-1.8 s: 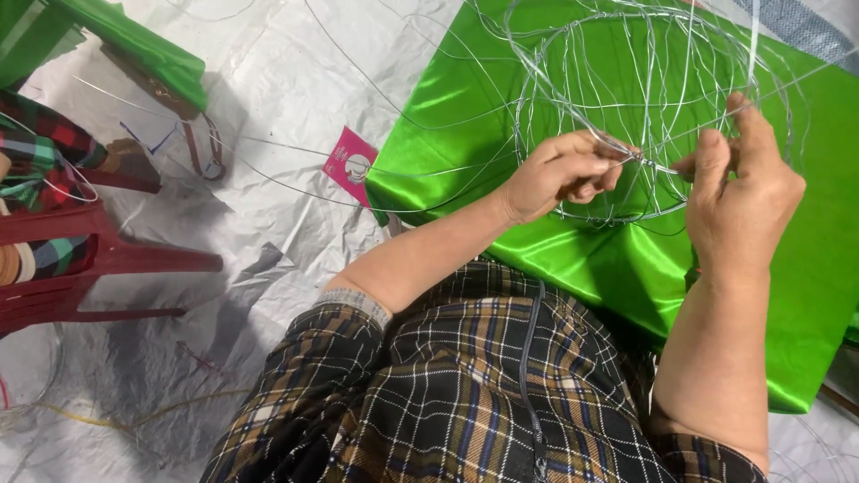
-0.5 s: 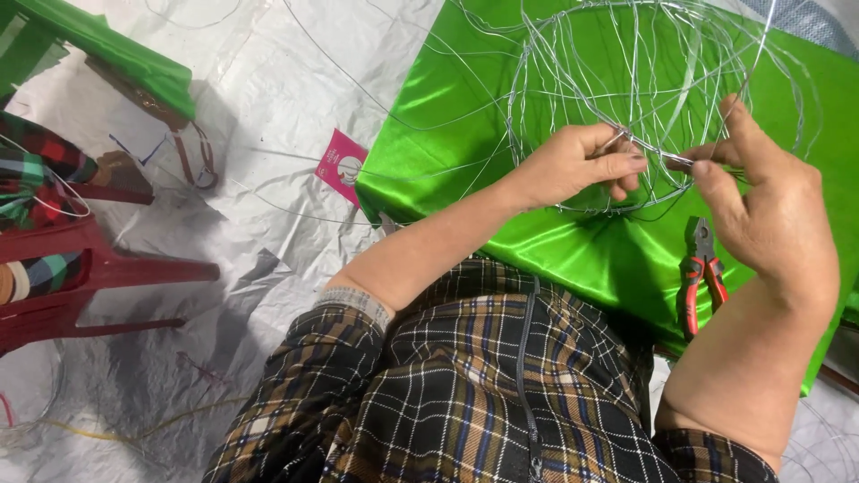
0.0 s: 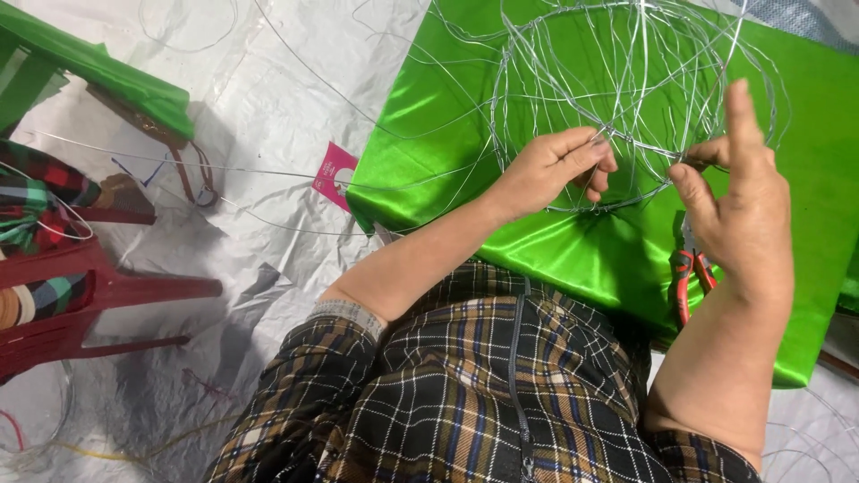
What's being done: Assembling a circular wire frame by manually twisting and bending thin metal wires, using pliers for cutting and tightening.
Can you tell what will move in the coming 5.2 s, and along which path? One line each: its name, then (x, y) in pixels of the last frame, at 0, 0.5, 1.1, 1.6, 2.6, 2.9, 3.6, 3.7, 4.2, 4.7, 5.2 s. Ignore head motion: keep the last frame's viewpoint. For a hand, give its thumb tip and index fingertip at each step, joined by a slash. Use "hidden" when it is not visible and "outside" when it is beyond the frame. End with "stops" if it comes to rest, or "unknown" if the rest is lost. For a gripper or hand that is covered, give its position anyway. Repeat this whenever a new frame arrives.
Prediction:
left hand: (602, 150)/(610, 170) (594, 153)/(612, 142) (546, 107)/(537, 77) (544, 116)/(531, 92) (538, 117)/(524, 93) (546, 119)/(532, 95) (541, 98)/(546, 93) (540, 99)/(544, 101) (551, 97)/(550, 96) (474, 210)/(472, 189) (523, 142)/(492, 106)
right hand: (672, 169)/(736, 95) (631, 171)/(639, 140) (639, 169)/(659, 131) (665, 179)/(692, 141) (616, 200)/(698, 151) (584, 218)/(597, 194) (585, 136)/(580, 115) (588, 137)/(585, 124) (576, 125)/(577, 134) (591, 99)/(594, 120) (582, 107)/(588, 129)

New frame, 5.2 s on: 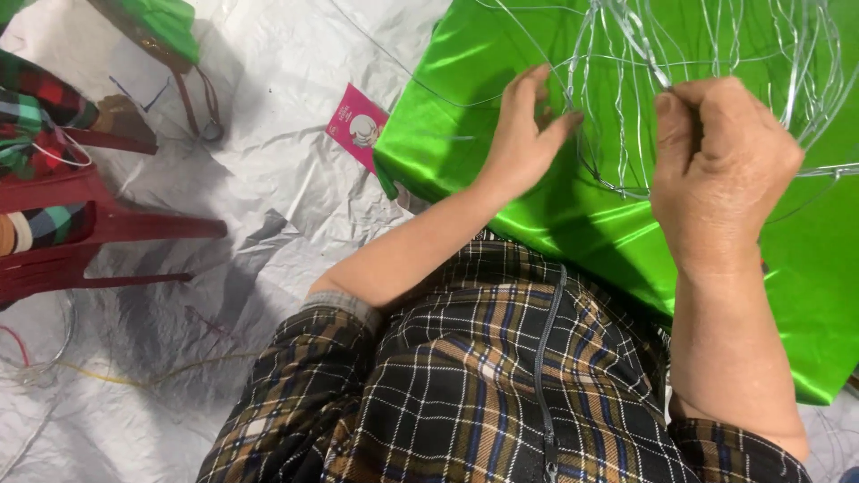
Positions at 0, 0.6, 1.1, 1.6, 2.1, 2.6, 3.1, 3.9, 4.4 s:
circular silver wire frame: (711, 74) (711, 77) (721, 72) (730, 65) (737, 70) (732, 63) (736, 64) (748, 62) (771, 58)
left hand: (583, 114)/(550, 65) (621, 77)/(581, 36) (622, 56)/(624, 69) (665, 76)/(688, 29) (633, 86)/(645, 84) (654, 59)/(677, 48) (628, 54)/(652, 47) (659, 47)/(705, 30) (655, 39)/(671, 57)
right hand: (673, 79)/(675, 109) (651, 91)/(657, 112) (655, 98)/(659, 117) (689, 89)/(695, 117) (696, 86)/(702, 112) (686, 90)/(688, 115) (711, 81)/(712, 105) (701, 86)/(702, 107) (716, 111)/(740, 85)

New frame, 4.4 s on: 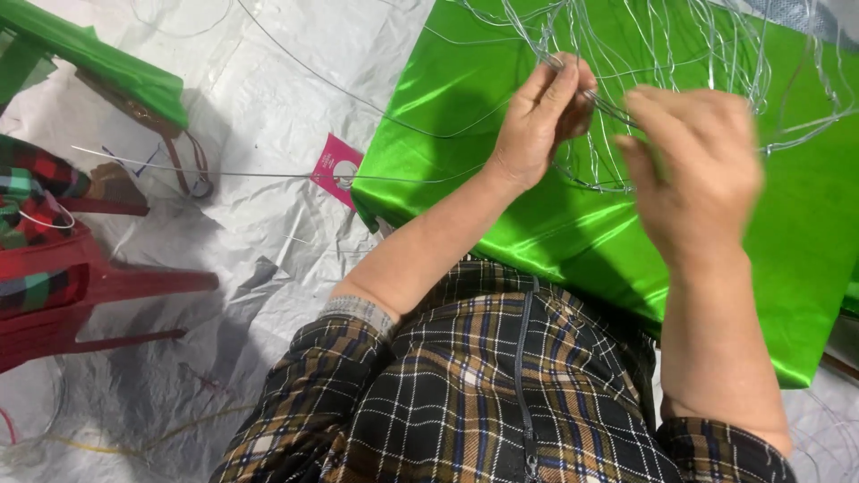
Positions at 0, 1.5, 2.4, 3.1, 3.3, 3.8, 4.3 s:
circular silver wire frame: (664, 78) (647, 87) (644, 70) stops
left hand: (573, 71)/(589, 84) (596, 82)/(607, 85) (601, 86)/(597, 88) (618, 86)/(614, 98) (619, 95)/(621, 97) (622, 100)/(622, 106) (622, 100)/(622, 105)
right hand: (627, 123)/(641, 101) (697, 98)/(711, 71) (691, 63)/(673, 33) (677, 84)/(675, 34) (669, 38)/outside (663, 40)/(669, 49) (667, 36)/(673, 57)

